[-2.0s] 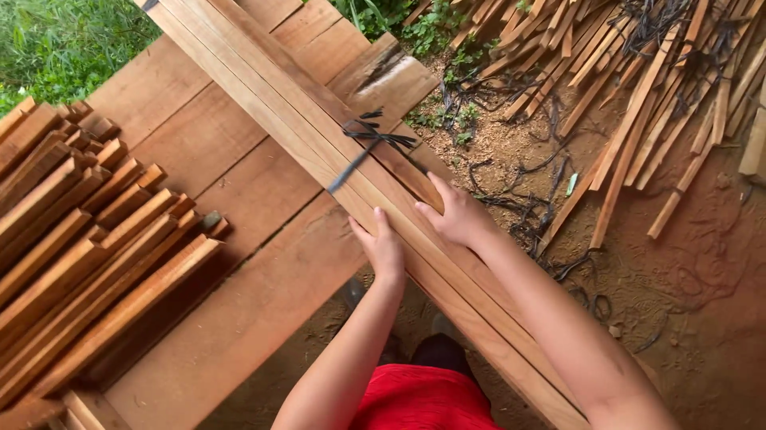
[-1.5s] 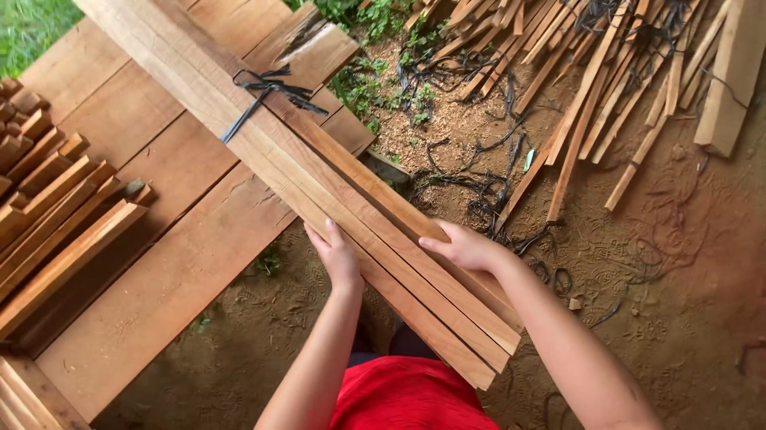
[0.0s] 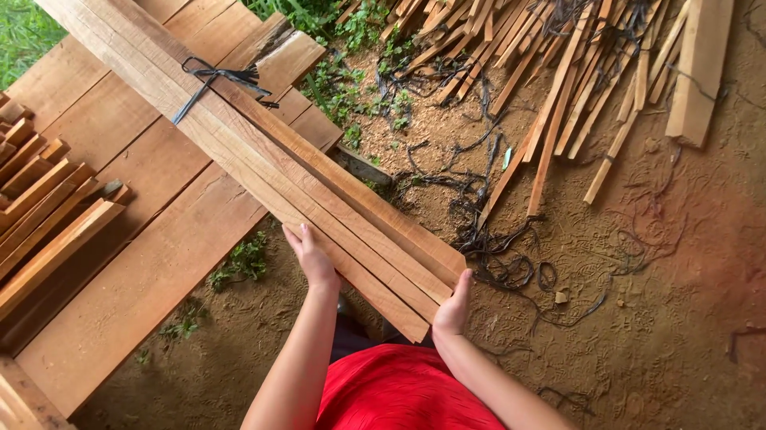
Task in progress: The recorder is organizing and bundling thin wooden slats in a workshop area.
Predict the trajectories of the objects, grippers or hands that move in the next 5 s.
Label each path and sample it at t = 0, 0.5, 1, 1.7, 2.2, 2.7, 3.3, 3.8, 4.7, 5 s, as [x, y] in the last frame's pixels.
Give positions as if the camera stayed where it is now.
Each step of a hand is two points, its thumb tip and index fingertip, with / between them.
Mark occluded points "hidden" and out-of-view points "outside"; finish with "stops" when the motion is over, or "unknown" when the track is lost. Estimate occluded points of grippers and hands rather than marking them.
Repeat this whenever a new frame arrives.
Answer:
tied bundle of wooden slats: [153, 54] [150, 54] [143, 57] [137, 51] [127, 36] [123, 38] [129, 25] [130, 23] [136, 30] [121, 12]
left hand: [304, 226]/[286, 223] [303, 227]/[298, 223] [301, 233]/[307, 224] [304, 234]/[312, 220] [266, 215]/[274, 215] [182, 117]/[197, 132] [170, 88]/[186, 107] [173, 85]/[178, 101] [170, 81]/[167, 88] [177, 85]/[135, 66]
right hand: [472, 272]/[468, 266] [477, 274]/[454, 270] [468, 263]/[454, 269] [392, 201]/[387, 214] [370, 150]/[381, 162] [232, 86]/[257, 64] [209, 61]/[238, 75] [192, 60]/[220, 41] [199, 62]/[225, 46] [173, 58]/[173, 29]

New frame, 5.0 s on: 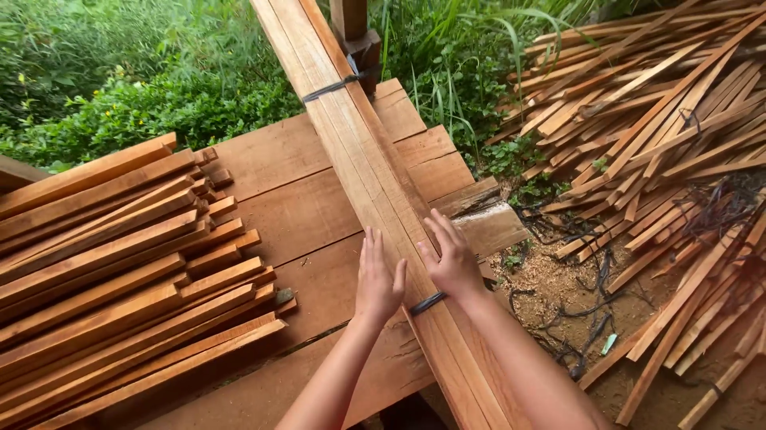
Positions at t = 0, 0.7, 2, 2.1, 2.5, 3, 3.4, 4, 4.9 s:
extra-long thin wooden slat: hidden [131, 379] [131, 379] [131, 379] [113, 406] [65, 407] [3, 341] outside outside
reddish-brown wooden slat: [54, 346] [54, 346] [54, 346] [54, 346] [54, 346] [54, 346] [54, 346] outside outside
left hand: [403, 259]/[373, 228] [209, 383]/[170, 352] outside outside outside outside outside outside outside
right hand: [420, 244]/[429, 217] [210, 370]/[214, 337] outside outside outside outside outside outside outside

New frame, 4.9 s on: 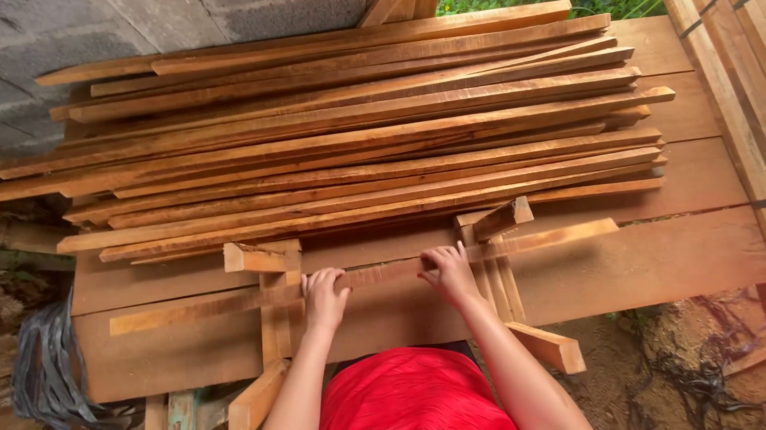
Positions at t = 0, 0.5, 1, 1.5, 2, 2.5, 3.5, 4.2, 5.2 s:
reddish-brown wooden slat: [371, 275] [380, 268] [387, 278] [400, 326] [398, 332] [393, 335] [391, 340] [395, 332] [396, 336]
left hand: [349, 290]/[341, 273] [349, 280]/[343, 263] [361, 291]/[348, 273] [371, 341]/[359, 322] [368, 343]/[357, 323] [380, 337]/[369, 320] [386, 343]/[370, 327] [374, 341]/[365, 329] [380, 351]/[367, 331]
right hand: [420, 275]/[423, 256] [423, 270]/[420, 251] [420, 282]/[428, 263] [433, 334]/[440, 313] [434, 337]/[442, 314] [422, 337]/[436, 323] [407, 350]/[425, 330] [401, 338]/[420, 325] [399, 335]/[418, 325]

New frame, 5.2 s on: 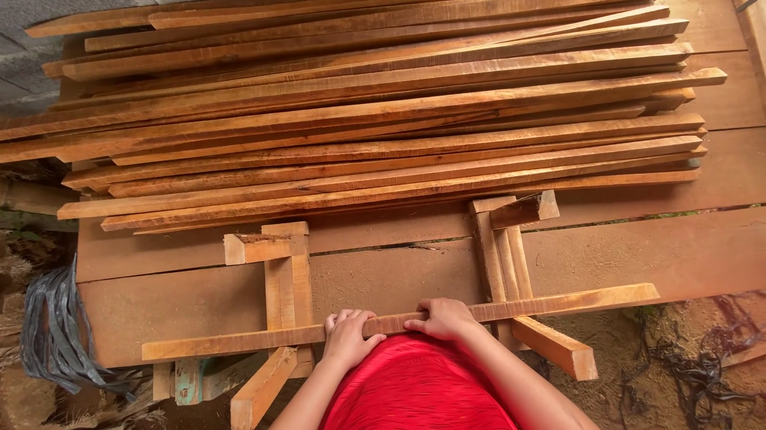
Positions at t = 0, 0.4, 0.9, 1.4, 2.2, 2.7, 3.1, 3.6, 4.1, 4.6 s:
reddish-brown wooden slat: [401, 322] [403, 305] [392, 249] [394, 274] [400, 319] stops
left hand: [385, 338]/[372, 317] [385, 322]/[374, 299] [375, 260]/[366, 243] [378, 286]/[365, 267] [381, 335]/[369, 314] [375, 283]/[364, 275] [353, 209]/[332, 180] [349, 200]/[327, 177] [345, 166]/[328, 138] [342, 146]/[323, 131]
right hand: [405, 324]/[424, 313] [412, 313]/[418, 291] [405, 255]/[408, 234] [406, 284]/[414, 260] [414, 333]/[420, 308] [416, 281]/[424, 267] [415, 205]/[423, 167] [415, 192]/[430, 164] [417, 155]/[439, 126] [422, 132]/[438, 113]

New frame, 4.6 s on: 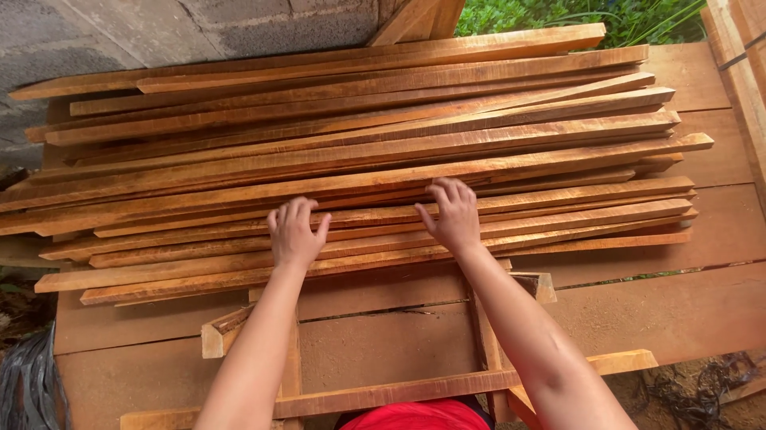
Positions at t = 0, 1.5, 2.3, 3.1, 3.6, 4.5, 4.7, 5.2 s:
light orange wooden slat: [371, 198] [374, 204] [390, 272] [404, 314] [406, 309] [413, 363] [413, 358] [413, 354]
left hand: [332, 220]/[313, 203] [334, 219]/[310, 196] [344, 303]/[312, 280] [363, 339]/[348, 319] [386, 409]/[381, 395] [384, 416]/[384, 401] stops
right hand: [415, 207]/[431, 186] [404, 213]/[420, 193] [463, 284]/[485, 252] [438, 328]/[442, 306] [400, 327]/[404, 305] [413, 389]/[414, 365] [412, 383]/[416, 362] [397, 380]/[403, 359]

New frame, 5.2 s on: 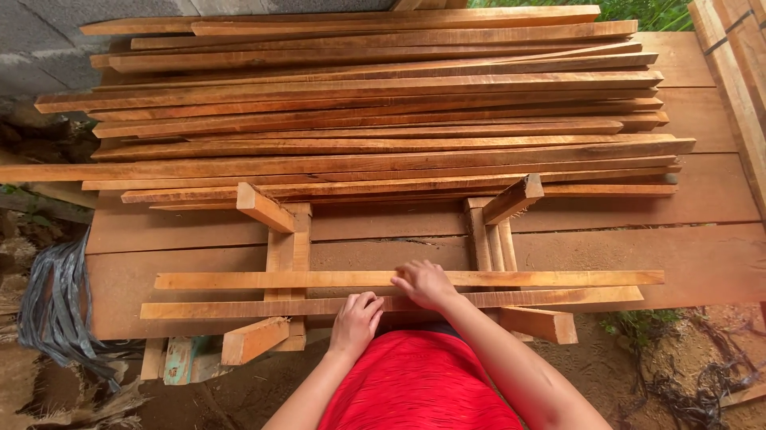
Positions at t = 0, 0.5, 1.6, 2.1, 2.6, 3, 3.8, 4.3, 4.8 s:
long golden wooden slat: [383, 145] [383, 145] [383, 145] [383, 145] [383, 145] [383, 145] [377, 146] [393, 138] [401, 242]
left hand: [380, 313]/[380, 301] [380, 310]/[381, 299] [380, 312]/[380, 301] [385, 308]/[379, 300] [378, 237]/[370, 228] [356, 160]/[339, 141] [358, 151]/[333, 141] [357, 152]/[330, 130] [373, 253]/[356, 239]
right hand: [394, 280]/[400, 269] [396, 293]/[402, 272] [389, 289]/[398, 274] [383, 294]/[399, 279] [395, 223]/[401, 219] [413, 157]/[428, 134] [408, 154]/[431, 132] [450, 146]/[452, 118] [433, 249]/[439, 227]

